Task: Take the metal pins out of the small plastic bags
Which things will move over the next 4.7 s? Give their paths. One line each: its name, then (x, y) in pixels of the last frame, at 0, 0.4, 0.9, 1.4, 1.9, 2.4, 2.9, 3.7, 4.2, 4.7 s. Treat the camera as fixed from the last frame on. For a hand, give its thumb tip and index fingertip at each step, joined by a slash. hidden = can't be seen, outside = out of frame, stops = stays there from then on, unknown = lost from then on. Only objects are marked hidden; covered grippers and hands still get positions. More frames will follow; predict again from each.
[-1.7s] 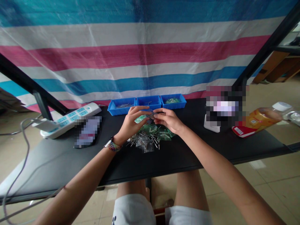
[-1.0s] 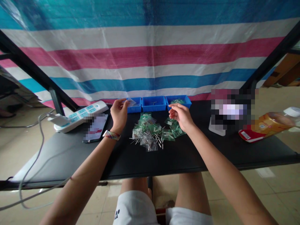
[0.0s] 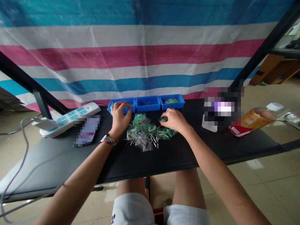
small green bag of pins: (163, 119) (159, 113) (150, 116) (150, 116) (148, 114) (171, 97) (169, 100) hidden hidden hidden
small clear bag of pins: hidden hidden hidden hidden hidden (165, 114) (165, 115) (150, 119) (149, 114) (149, 113)
left hand: (129, 110)/(131, 108) (136, 112)/(138, 107) (147, 116)/(149, 115) (145, 117)/(150, 113) (151, 119)/(149, 117) (148, 118)/(148, 114) (148, 120)/(149, 116) (149, 120)/(153, 114) (149, 117)/(147, 122) (147, 116)/(147, 115)
right hand: (161, 122)/(162, 118) (159, 108)/(160, 114) (155, 112)/(151, 111) (153, 115)/(154, 108) (152, 116)/(154, 117) (173, 100)/(171, 96) (163, 117)/(164, 115) (153, 112)/(155, 115) (150, 117)/(151, 117) (155, 109)/(154, 116)

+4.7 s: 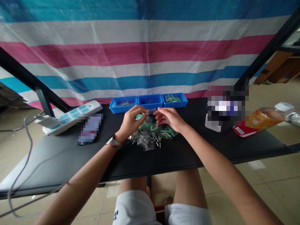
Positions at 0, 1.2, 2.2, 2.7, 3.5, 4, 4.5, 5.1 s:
thin metal pin: hidden hidden hidden hidden hidden (161, 123) (152, 115) (152, 114)
left hand: (149, 114)/(149, 114) (152, 117)/(152, 117) (150, 115)/(148, 122) (149, 114)/(148, 119) (145, 120)/(150, 119) (151, 117)/(153, 117) (150, 117)/(148, 118) (149, 115)/(148, 115)
right hand: (158, 108)/(156, 115) (154, 117)/(155, 115) (154, 116)/(157, 115) (155, 115)/(159, 114) (164, 123)/(161, 124) (166, 123)/(165, 123) (154, 115)/(157, 115) (154, 112)/(157, 115)

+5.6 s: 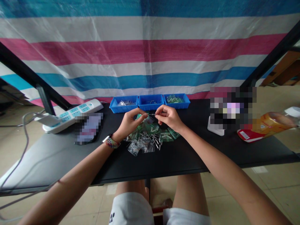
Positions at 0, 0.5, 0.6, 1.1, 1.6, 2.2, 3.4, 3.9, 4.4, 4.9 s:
thin metal pin: (151, 114) (158, 104) (160, 101) hidden hidden hidden hidden hidden hidden hidden
small clear bag of pins: hidden hidden (132, 135) (129, 135) (134, 117) (149, 117) hidden hidden hidden hidden
small green bag of pins: hidden hidden hidden hidden hidden hidden (155, 127) (153, 117) (154, 117) (151, 115)
left hand: (148, 115)/(146, 118) (141, 122)/(133, 126) (139, 126)/(129, 127) (133, 135)/(129, 132) (136, 113)/(131, 115) (146, 118)/(147, 110) (125, 104)/(122, 102) (147, 121)/(151, 112) (147, 121)/(150, 121) (145, 114)/(143, 116)
right hand: (154, 116)/(158, 115) (161, 106)/(164, 107) (163, 102)/(165, 104) (161, 108)/(158, 110) (153, 118)/(149, 112) (151, 111)/(152, 113) (152, 132)/(151, 128) (153, 111)/(151, 107) (155, 109)/(151, 110) (151, 114)/(152, 114)

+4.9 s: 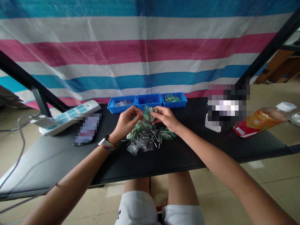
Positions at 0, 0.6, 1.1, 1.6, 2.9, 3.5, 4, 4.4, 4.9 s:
small green bag of pins: (149, 114) (175, 100) hidden hidden hidden hidden hidden hidden hidden
small clear bag of pins: hidden hidden (147, 119) (152, 113) (124, 101) hidden hidden hidden hidden
small clear bag of pins: hidden hidden hidden hidden hidden hidden (156, 114) (150, 120) (147, 116)
left hand: (144, 114)/(142, 116) (146, 124)/(150, 123) (143, 120)/(147, 115) (147, 120)/(151, 115) (125, 103)/(122, 103) (125, 106)/(123, 104) (134, 112)/(135, 108) (146, 121)/(150, 118) (147, 121)/(147, 112)
right hand: (149, 113)/(151, 113) (175, 99)/(176, 99) (150, 121)/(147, 117) (151, 113)/(152, 109) (152, 120)/(149, 119) (155, 121)/(150, 119) (157, 112)/(154, 114) (147, 115)/(146, 112) (148, 115)/(149, 112)

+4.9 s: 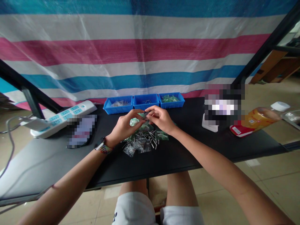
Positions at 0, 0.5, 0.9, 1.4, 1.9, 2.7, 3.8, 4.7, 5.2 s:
small clear bag of pins: (144, 116) (144, 113) (122, 101) hidden hidden hidden hidden hidden hidden
thin metal pin: hidden hidden hidden hidden (148, 132) (147, 117) (145, 115) hidden hidden
left hand: (144, 122)/(143, 112) (140, 116)/(140, 115) (123, 105)/(117, 103) (120, 104)/(118, 103) (124, 108)/(123, 107) (142, 123)/(143, 122) (140, 117)/(139, 118) (139, 119)/(141, 119) (142, 125)/(146, 124)
right hand: (145, 116)/(146, 112) (149, 110)/(148, 110) (151, 120)/(149, 121) (150, 135)/(154, 133) (152, 133)/(152, 133) (149, 117)/(151, 115) (146, 115)/(150, 114) (152, 123)/(150, 123) (148, 129)/(150, 125)

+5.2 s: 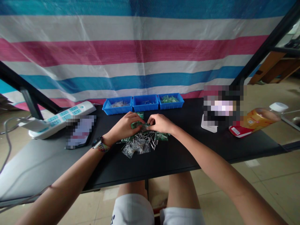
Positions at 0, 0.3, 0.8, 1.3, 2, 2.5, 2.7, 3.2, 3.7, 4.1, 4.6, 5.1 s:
small green bag of pins: (146, 126) (146, 126) (149, 113) (142, 113) (142, 116) (169, 92) (165, 99) hidden hidden hidden hidden hidden
small green bag of pins: hidden hidden (170, 129) (170, 129) (170, 129) (170, 129) (170, 129) (170, 128) (172, 121) hidden hidden hidden
small green bag of pins: hidden hidden hidden hidden hidden hidden hidden hidden (150, 121) (152, 116) (142, 114) (144, 117)
left hand: (141, 126)/(145, 125) (142, 125)/(146, 124) (143, 122)/(142, 116) (141, 117)/(139, 116) (140, 117)/(138, 118) (141, 121)/(143, 114) (146, 126)/(148, 117) (154, 130)/(156, 121) (150, 121)/(153, 117) (144, 119)/(150, 110) (139, 117)/(138, 116) (139, 118)/(142, 115)
right hand: (148, 130)/(149, 125) (151, 126)/(148, 123) (153, 112)/(152, 108) (146, 113)/(147, 113) (146, 114)/(143, 112) (171, 93)/(170, 92) (167, 102)/(165, 100) (175, 128)/(166, 125) (177, 122)/(175, 125) (149, 109)/(151, 112) (144, 117)/(145, 113) (146, 114)/(143, 110)

